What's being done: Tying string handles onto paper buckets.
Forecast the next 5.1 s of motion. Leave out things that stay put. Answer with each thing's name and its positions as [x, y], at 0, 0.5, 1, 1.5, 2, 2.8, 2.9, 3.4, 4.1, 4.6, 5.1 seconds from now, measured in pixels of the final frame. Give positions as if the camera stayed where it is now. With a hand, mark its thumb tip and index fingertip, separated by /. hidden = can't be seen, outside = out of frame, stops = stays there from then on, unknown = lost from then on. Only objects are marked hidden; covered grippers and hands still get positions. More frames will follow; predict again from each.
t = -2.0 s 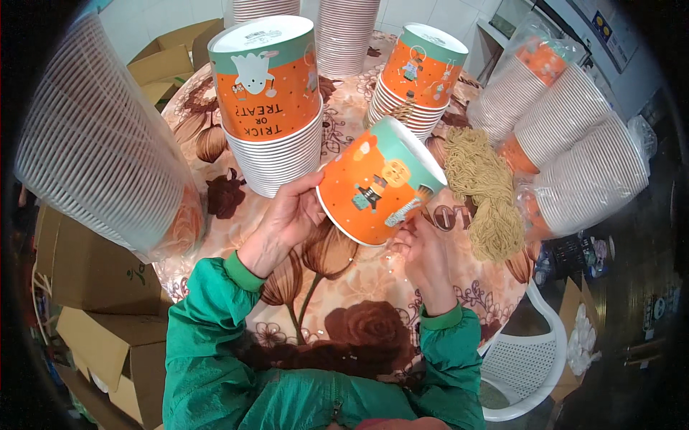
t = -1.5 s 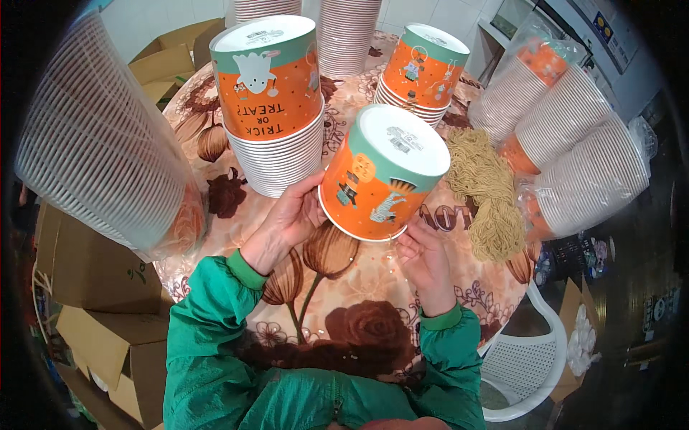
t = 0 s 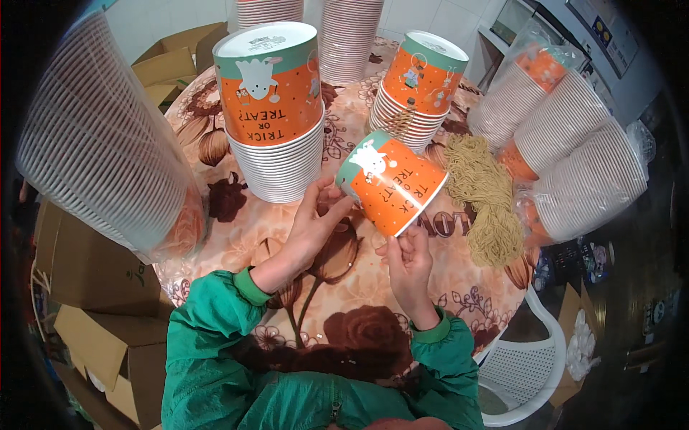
orange and green Halloween paper bucket: [391, 184] [380, 184] [362, 180] [367, 188] [362, 189] [376, 172] [379, 171] [385, 185] [419, 179] [431, 178] [425, 179]
tan string handle: hidden hidden hidden [363, 137] [374, 147] [336, 223] [345, 227] [360, 249] [401, 250] [359, 217] [365, 167]
left hand: [348, 199]/[339, 183] [363, 217]/[334, 169] [329, 204]/[322, 168] [330, 204]/[328, 171] [320, 198]/[319, 163] [326, 196]/[326, 166] [327, 197]/[327, 165] [331, 200]/[339, 172] [385, 212]/[409, 245] [359, 176]/[362, 178] [377, 171]/[383, 157]
right hand: [393, 238]/[397, 231] [389, 247]/[383, 232] [416, 237]/[412, 227] [422, 217]/[402, 221] [425, 239]/[424, 237] [407, 238]/[391, 243] [417, 230]/[391, 236] [432, 229]/[412, 223] [446, 229]/[439, 210] [457, 225]/[451, 201] [454, 221]/[452, 208]

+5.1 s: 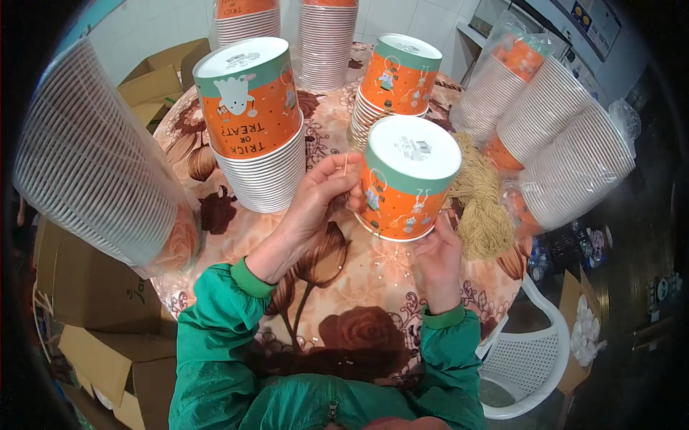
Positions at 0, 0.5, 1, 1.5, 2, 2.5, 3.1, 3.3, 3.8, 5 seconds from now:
orange and green Halloween paper bucket: [407, 178] [418, 166] [437, 43] [417, 26] [413, 41] [406, 55] [407, 67] stops
left hand: [357, 174]/[363, 161] [384, 190]/[371, 142] [401, 82]/[374, 26] [402, 35]/[376, 9] [403, 43]/[364, 17] [399, 52]/[366, 32] [403, 65]/[373, 46] [400, 65]/[370, 47] [396, 70]/[368, 54] [383, 76]/[362, 69]
right hand: [441, 218]/[438, 205] [442, 209]/[445, 188] [453, 98]/[475, 69] [440, 52]/[454, 45] [438, 58]/[431, 56] [427, 74]/[420, 71] [422, 91]/[430, 84] stops

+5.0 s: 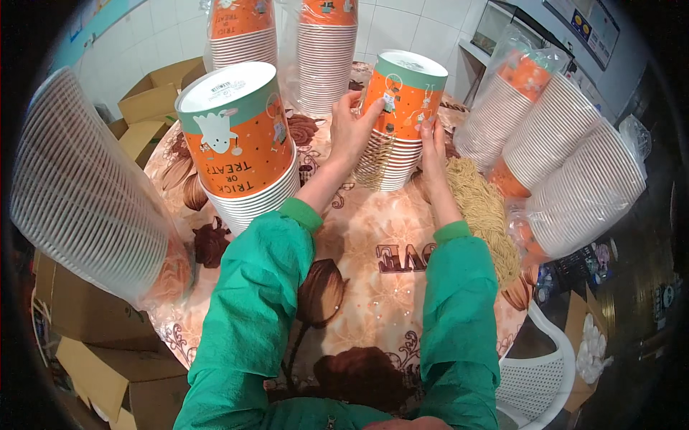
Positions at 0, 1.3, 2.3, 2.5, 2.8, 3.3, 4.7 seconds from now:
orange and green Halloween paper bucket: [236, 129] [236, 129] [238, 133] [236, 131] [236, 133] [239, 118] [293, 30]
left hand: [382, 101]/[360, 92] [249, 117]/[241, 99] [191, 104]/[207, 103] [196, 98]/[218, 112] [221, 134]/[220, 101] [224, 109]/[212, 76] [253, 127]/[165, 71]
right hand: [428, 120]/[430, 111] [355, 202]/[354, 192] [283, 177]/[305, 140] [284, 174]/[306, 138] [287, 177]/[307, 133] [285, 168]/[313, 121] [331, 75]/[322, 58]

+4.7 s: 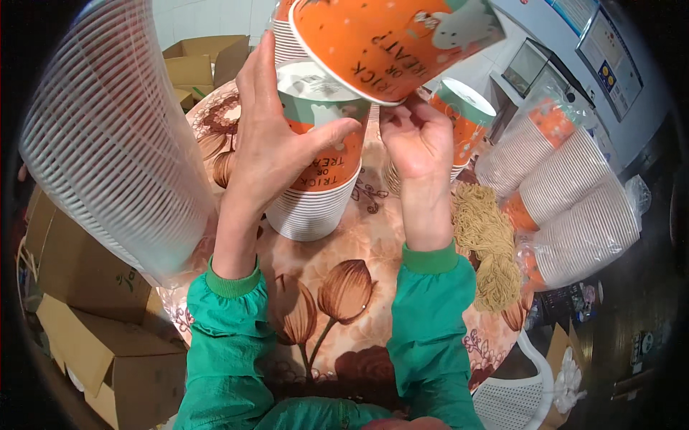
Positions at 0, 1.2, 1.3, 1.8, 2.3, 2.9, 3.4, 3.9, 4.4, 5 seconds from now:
orange and green Halloween paper bucket: [393, 41] [447, 207] [445, 211] [427, 250] [437, 235] [436, 218] [426, 218] [421, 214] [433, 204] [430, 199]
left hand: [349, 123]/[269, 34] [424, 197]/[434, 170] [420, 196]/[432, 171] [411, 225]/[428, 211] [423, 221]/[424, 213] [424, 234]/[430, 220] [418, 246]/[429, 231] [423, 245]/[434, 231] [413, 243]/[431, 233] [396, 223]/[414, 214]
right hand: [412, 92]/[405, 74] [466, 244]/[483, 219] [465, 247]/[482, 222] [450, 242]/[453, 217] [437, 240]/[460, 212] [437, 240]/[454, 216] [456, 243]/[454, 223] [450, 240]/[459, 221] [467, 229]/[464, 220] [464, 225]/[459, 220]

